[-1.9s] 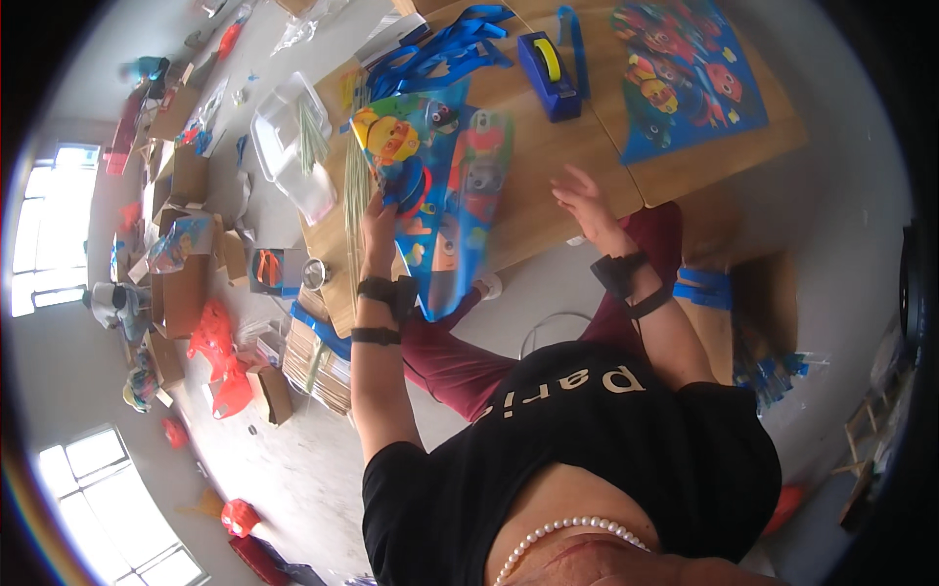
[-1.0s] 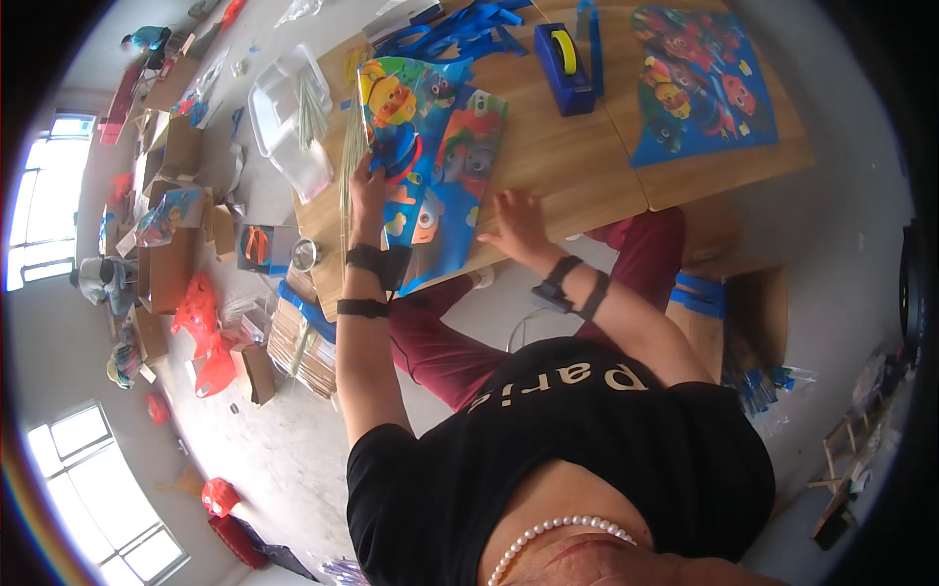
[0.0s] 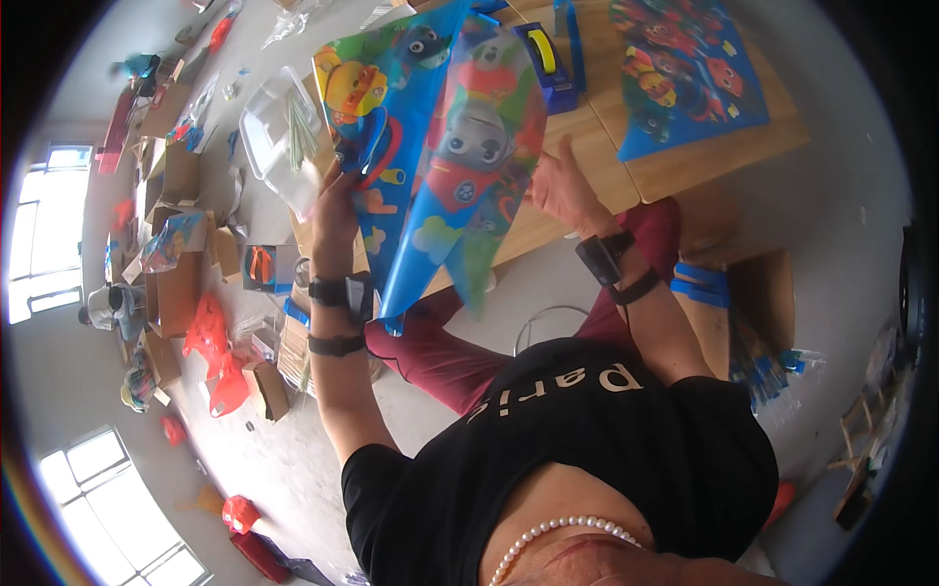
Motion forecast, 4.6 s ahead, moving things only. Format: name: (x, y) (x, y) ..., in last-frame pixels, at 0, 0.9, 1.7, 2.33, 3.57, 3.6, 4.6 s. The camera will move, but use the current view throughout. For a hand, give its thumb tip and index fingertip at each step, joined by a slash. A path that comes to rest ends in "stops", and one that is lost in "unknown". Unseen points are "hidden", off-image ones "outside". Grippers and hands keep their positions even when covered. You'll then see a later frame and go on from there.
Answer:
blue cartoon-printed kite sheet: (428, 154) (418, 172) (434, 175) (458, 174) (443, 179) stops
left hand: (358, 171)/(362, 147) (367, 175)/(370, 157) (344, 163)/(343, 147) (418, 174)/(411, 145) (347, 268)/(340, 271) (347, 269)/(340, 272) (366, 282)/(359, 287)
right hand: (558, 136)/(505, 141) (464, 268)/(458, 233) (589, 209)/(584, 205) (543, 226)/(531, 199) (545, 219)/(545, 214) (545, 218)/(544, 213) (588, 185)/(578, 172)

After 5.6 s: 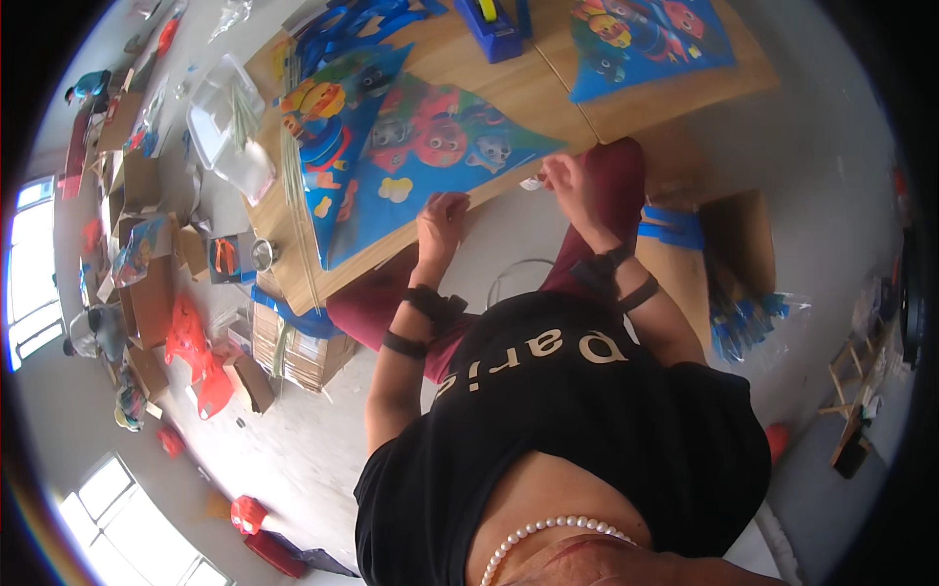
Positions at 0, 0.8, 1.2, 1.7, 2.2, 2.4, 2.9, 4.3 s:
left hand: (464, 205)/(464, 199) (471, 182)/(473, 179) (469, 178)/(470, 172) (465, 175)/(465, 168) (460, 179)/(462, 172) (453, 180)/(455, 174) (450, 186)/(451, 181) (448, 185)/(447, 170)
right hand: (543, 168)/(540, 166) (560, 164)/(552, 143) (560, 168)/(547, 147) (557, 169)/(546, 147) (552, 168)/(543, 147) (551, 167)/(543, 146) (559, 167)/(552, 138) (556, 169)/(546, 144)

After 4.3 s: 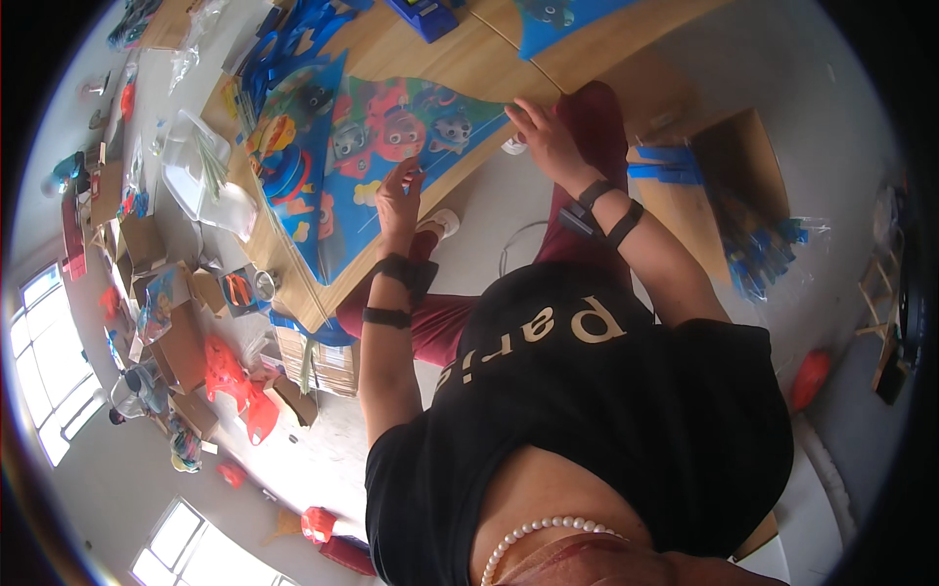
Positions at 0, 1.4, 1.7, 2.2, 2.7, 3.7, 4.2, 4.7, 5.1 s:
thin bamboo stick: (452, 151) (422, 177) (423, 178) (423, 176) (421, 176) (455, 148) stops
left hand: (421, 174)/(416, 159) (397, 242)/(370, 225) (393, 242)/(364, 229) (389, 243)/(363, 232) (390, 242)/(366, 230) (388, 201)/(365, 184) (445, 42)/(443, 34) (422, 31)/(434, 31) (438, 19)/(444, 24)
right hand: (528, 131)/(510, 109) (534, 125)/(514, 102) (533, 122)/(516, 100) (533, 121)/(515, 102) (534, 123)/(514, 102) (505, 76)/(498, 54) (439, 6)/(444, 6) (523, 108)/(519, 111) (581, 192)/(577, 196)

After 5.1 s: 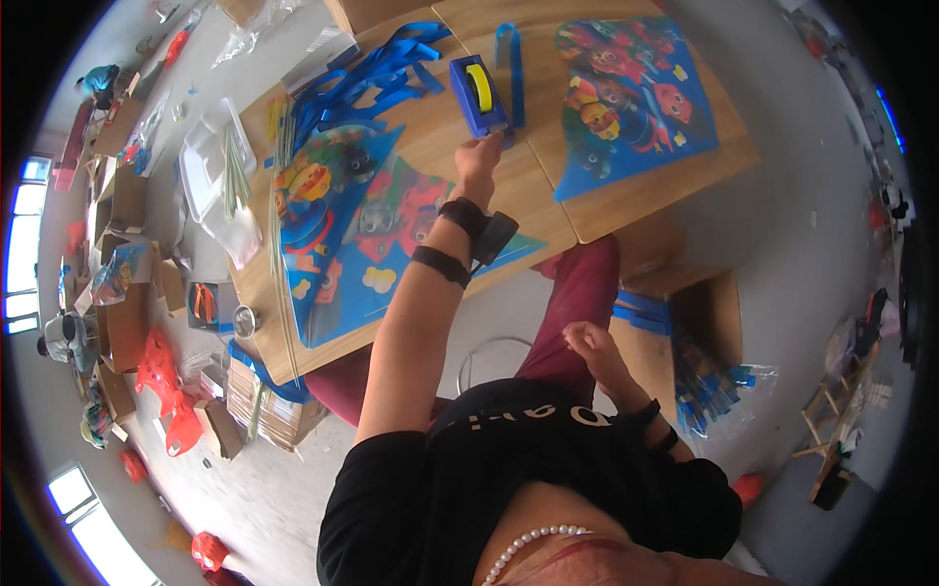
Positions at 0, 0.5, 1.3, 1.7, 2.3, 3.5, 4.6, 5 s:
left hand: (493, 134)/(495, 140) (473, 147)/(470, 150) (298, 338)/(286, 317) (305, 347)/(303, 337) (319, 346)/(323, 338) (353, 325)/(350, 321) (357, 318)/(345, 316) (356, 316)/(345, 316)
right hand: (569, 334)/(564, 335) (561, 331)/(558, 332) (519, 342)/(519, 334) (537, 313)/(535, 301) (543, 280)/(545, 277) (539, 238)/(538, 237) (536, 233)/(541, 219) (537, 233)/(541, 221)

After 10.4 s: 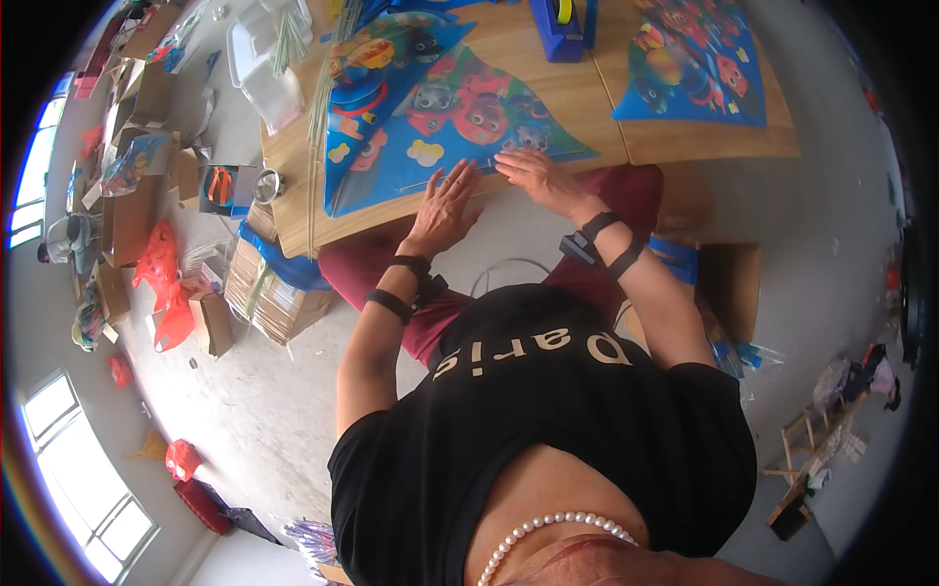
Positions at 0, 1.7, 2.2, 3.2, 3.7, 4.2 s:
left hand: (478, 209)/(478, 174) (462, 204)/(455, 166) unknown
right hand: (512, 180)/(499, 166) (547, 128)/(543, 110) (576, 33)/(577, 36) (584, 76)/(583, 81) (513, 151)/(506, 163) (511, 153)/(502, 166)

